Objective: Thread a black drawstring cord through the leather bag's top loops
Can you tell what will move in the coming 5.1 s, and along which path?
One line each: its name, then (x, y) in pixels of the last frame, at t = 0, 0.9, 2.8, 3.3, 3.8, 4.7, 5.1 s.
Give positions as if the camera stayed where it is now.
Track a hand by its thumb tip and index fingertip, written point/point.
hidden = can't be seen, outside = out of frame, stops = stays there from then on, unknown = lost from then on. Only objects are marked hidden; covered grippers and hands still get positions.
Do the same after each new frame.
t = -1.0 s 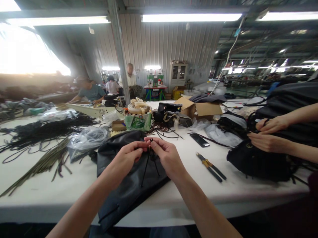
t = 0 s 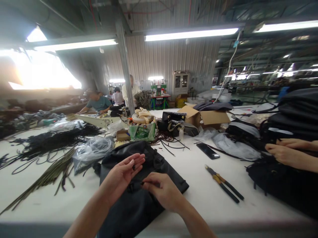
black drawstring cord: (143, 183) (158, 173) (156, 175) (155, 177) (154, 178) (153, 184) (153, 185)
small black cord lock: (134, 167) hidden hidden hidden (145, 181) (148, 184) (148, 185)
left hand: (135, 160)/(140, 155) (153, 178)/(156, 166) unknown
right hand: (144, 183)/(141, 185) (154, 172)/(155, 180) (157, 176)/(151, 171) unknown

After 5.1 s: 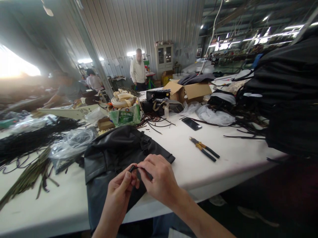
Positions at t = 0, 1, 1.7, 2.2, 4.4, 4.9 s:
small black cord lock: (132, 169) (134, 169) (136, 169) (138, 171) hidden (127, 171)
left hand: (132, 172)/(136, 167) (132, 172)/(135, 165) (136, 174)/(138, 167) (138, 175)/(141, 168) unknown
right hand: (143, 169)/(138, 168) (141, 167)/(141, 170) (141, 168)/(141, 174) (144, 174)/(142, 180) unknown

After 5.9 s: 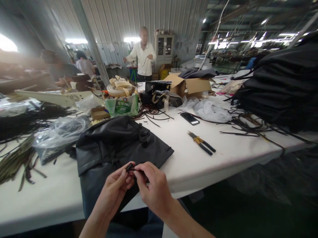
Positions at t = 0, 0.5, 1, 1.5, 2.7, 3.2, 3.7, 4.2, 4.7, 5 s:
black drawstring cord: (136, 170) (137, 168) (134, 168) (132, 168) (136, 178) (135, 179) (135, 180) (127, 190) (128, 189) (125, 191)
small black cord lock: (129, 167) (131, 167) (131, 167) (131, 167) (134, 175) (133, 177) (134, 179) (129, 185) stops
left hand: (128, 171)/(132, 164) (129, 169)/(134, 165) (131, 170)/(135, 166) (132, 171)/(135, 165) (133, 178)/(138, 170) (132, 180)/(137, 173) (133, 183)/(136, 175) (124, 185)/(128, 200) (126, 186)/(123, 200) unknown
right hand: (138, 173)/(135, 172) (140, 171)/(135, 171) (137, 170)/(135, 173) (136, 172)/(133, 175) (141, 181)/(135, 182) (138, 181)/(133, 182) (139, 182)/(134, 183) (136, 188)/(131, 188) (136, 191)/(129, 193) unknown

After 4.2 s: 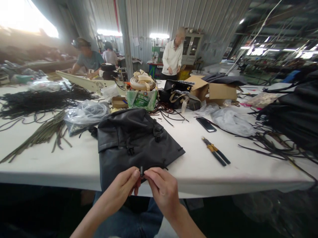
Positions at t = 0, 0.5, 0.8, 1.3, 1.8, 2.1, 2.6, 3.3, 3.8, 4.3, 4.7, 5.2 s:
black drawstring cord: (141, 175) (141, 174) (139, 175) (136, 176) (131, 177) (143, 169) (145, 158) (149, 156) (151, 152) (150, 150) (156, 148) (151, 151)
small black cord lock: (142, 171) (142, 171) (142, 172) (142, 173) (142, 175) (150, 168) (156, 163) (156, 164) (155, 163) hidden hidden hidden

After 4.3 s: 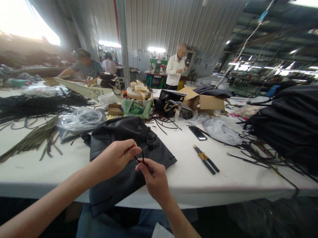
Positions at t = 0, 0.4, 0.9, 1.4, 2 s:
black drawstring cord: (141, 158) (147, 156) (142, 159) (142, 159) (141, 161)
left hand: (140, 147)/(133, 155) (135, 156)/(127, 149) (141, 153)/(144, 156) (140, 145)/(144, 144) (135, 146)/(140, 150)
right hand: (141, 164)/(138, 161) (145, 159)/(143, 155) (143, 163)/(141, 153) (148, 153)/(149, 152) (146, 154)/(149, 154)

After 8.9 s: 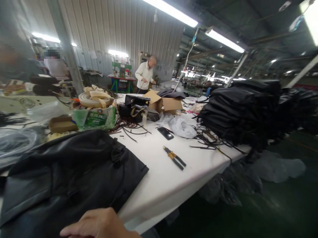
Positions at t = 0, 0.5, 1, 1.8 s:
black drawstring cord: hidden hidden (82, 213) (75, 222)

